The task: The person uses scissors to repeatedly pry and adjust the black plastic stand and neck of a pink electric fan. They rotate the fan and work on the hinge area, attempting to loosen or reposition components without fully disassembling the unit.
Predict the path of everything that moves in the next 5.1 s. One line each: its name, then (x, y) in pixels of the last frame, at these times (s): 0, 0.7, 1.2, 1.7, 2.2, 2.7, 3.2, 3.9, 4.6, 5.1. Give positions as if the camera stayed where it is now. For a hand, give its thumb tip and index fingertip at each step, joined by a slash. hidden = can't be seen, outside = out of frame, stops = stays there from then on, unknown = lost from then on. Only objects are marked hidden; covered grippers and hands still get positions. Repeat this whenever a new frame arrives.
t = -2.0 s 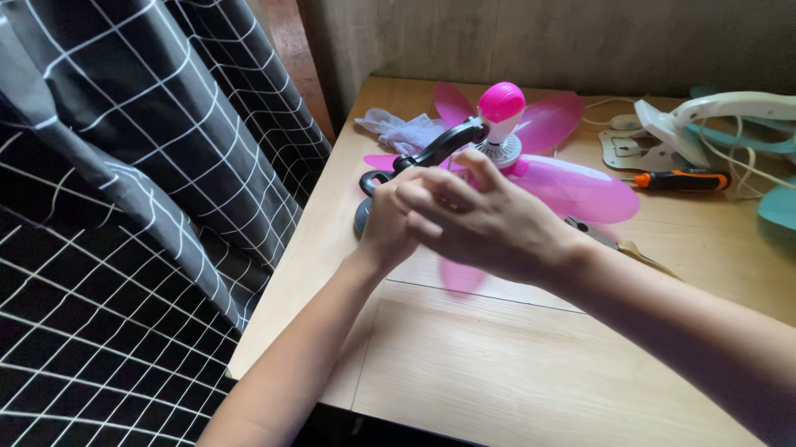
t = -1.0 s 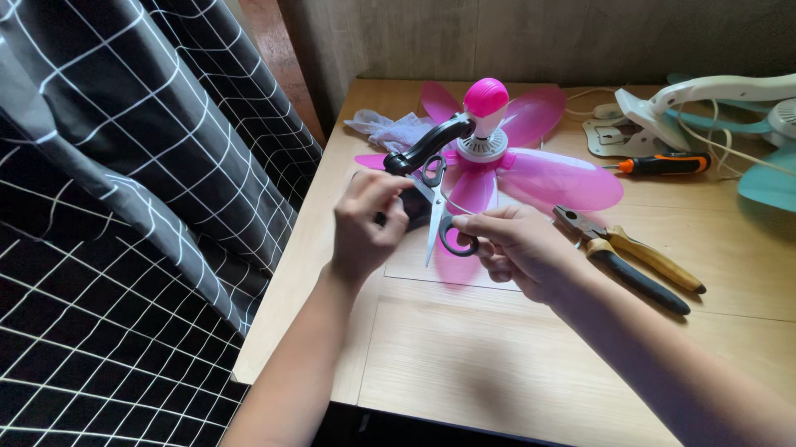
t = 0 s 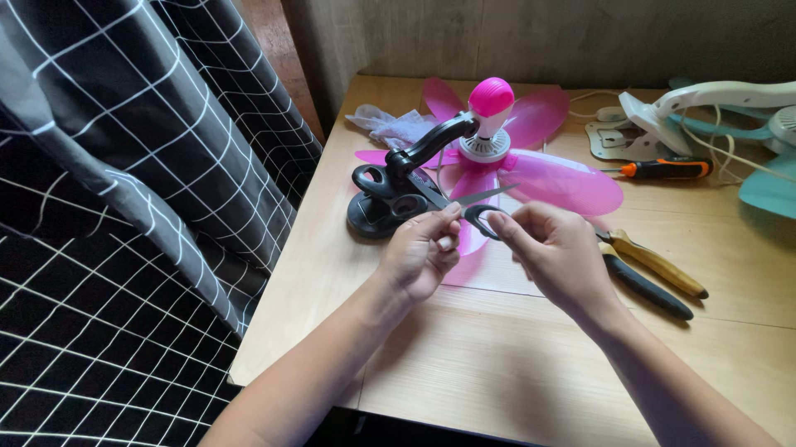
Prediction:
black-handled scissors: (450, 206) (451, 184) (450, 185) (448, 190) (449, 193) (444, 203) (439, 203) (436, 200) (439, 183) (438, 189)
left hand: (450, 205)/(451, 217) (436, 202)/(429, 201) (442, 221)/(444, 206) (448, 222)/(446, 207) (448, 225)/(446, 208) (445, 230)/(447, 221) (446, 224)/(462, 219) (432, 235)/(445, 208) (429, 211)/(442, 189) (441, 182)/(459, 186)
right hand: (489, 219)/(505, 238) (502, 176)/(506, 206) (498, 181)/(502, 212) (495, 189)/(497, 218) (494, 194)/(498, 226) (486, 210)/(496, 245) (461, 222)/(483, 236) (466, 213)/(477, 242) (462, 200)/(468, 195) (464, 233)/(452, 208)

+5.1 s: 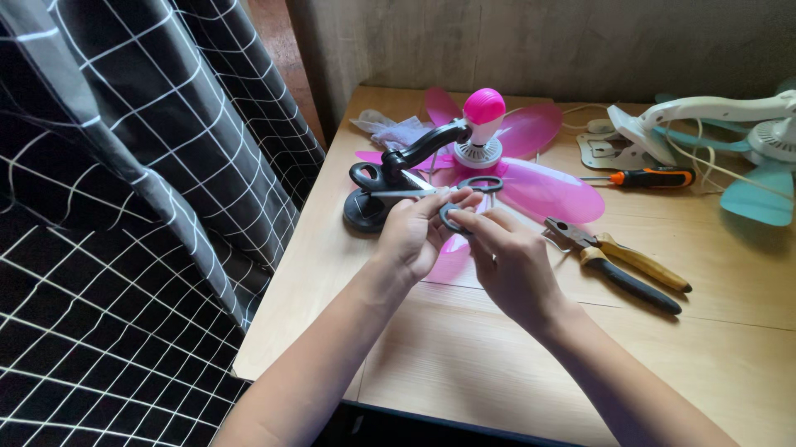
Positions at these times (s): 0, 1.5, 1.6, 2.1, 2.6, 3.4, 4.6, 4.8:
black-handled scissors: (440, 194) (426, 209) (428, 212) (438, 208) (435, 202) (423, 212) (442, 186) (434, 191)
left hand: (443, 188)/(459, 192) (435, 220)/(446, 214) (432, 221)/(440, 216) (418, 218)/(424, 229) (438, 223)/(440, 222) (437, 215)/(440, 221) (409, 192)/(421, 191) (405, 196)/(413, 177)
right hand: (465, 234)/(454, 210) (458, 238)/(460, 235) (455, 238)/(458, 234) (449, 232)/(457, 231) (455, 240)/(455, 248) (435, 262)/(448, 252) (477, 179)/(476, 179) (452, 211)/(455, 199)

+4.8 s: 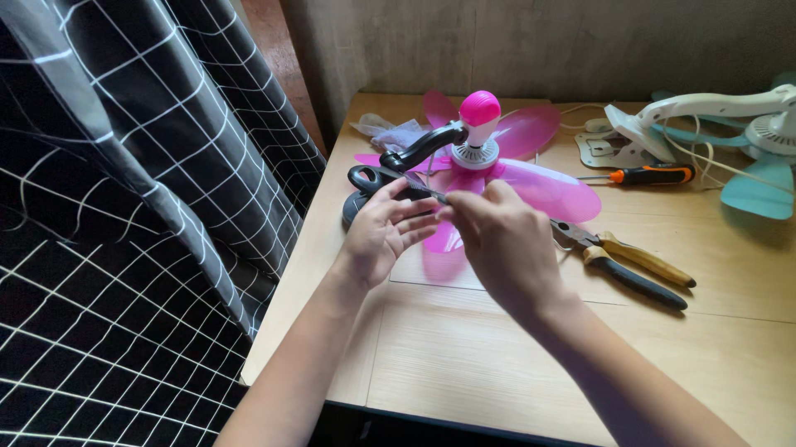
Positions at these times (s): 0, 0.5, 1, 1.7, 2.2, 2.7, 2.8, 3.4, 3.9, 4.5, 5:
black-handled scissors: (429, 191) (438, 193) (429, 191) (424, 192) (421, 195) (425, 197) (425, 197) (427, 199) (427, 199) (413, 199) (413, 203)
white fan power cord: hidden hidden hidden hidden (480, 215) (488, 217) (488, 217) (492, 216) (493, 219) (483, 216) (502, 218)
left hand: (401, 197)/(408, 179) (439, 198)/(453, 196) (437, 208)/(450, 224) (417, 227)/(430, 218) (432, 207)/(441, 232) (440, 211)/(446, 231) (440, 210)/(445, 232) (442, 211)/(447, 233) (443, 212)/(446, 233) (428, 199)/(443, 215) (416, 197)/(442, 200)
right hand: (447, 210)/(450, 198) (457, 232)/(457, 218) (444, 230)/(453, 216) (425, 236)/(441, 215) (429, 243)/(435, 226) (438, 246)/(445, 225) (439, 245)/(446, 226) (439, 246)/(446, 227) (440, 246)/(448, 228) (439, 245)/(432, 230) (439, 233)/(459, 235)

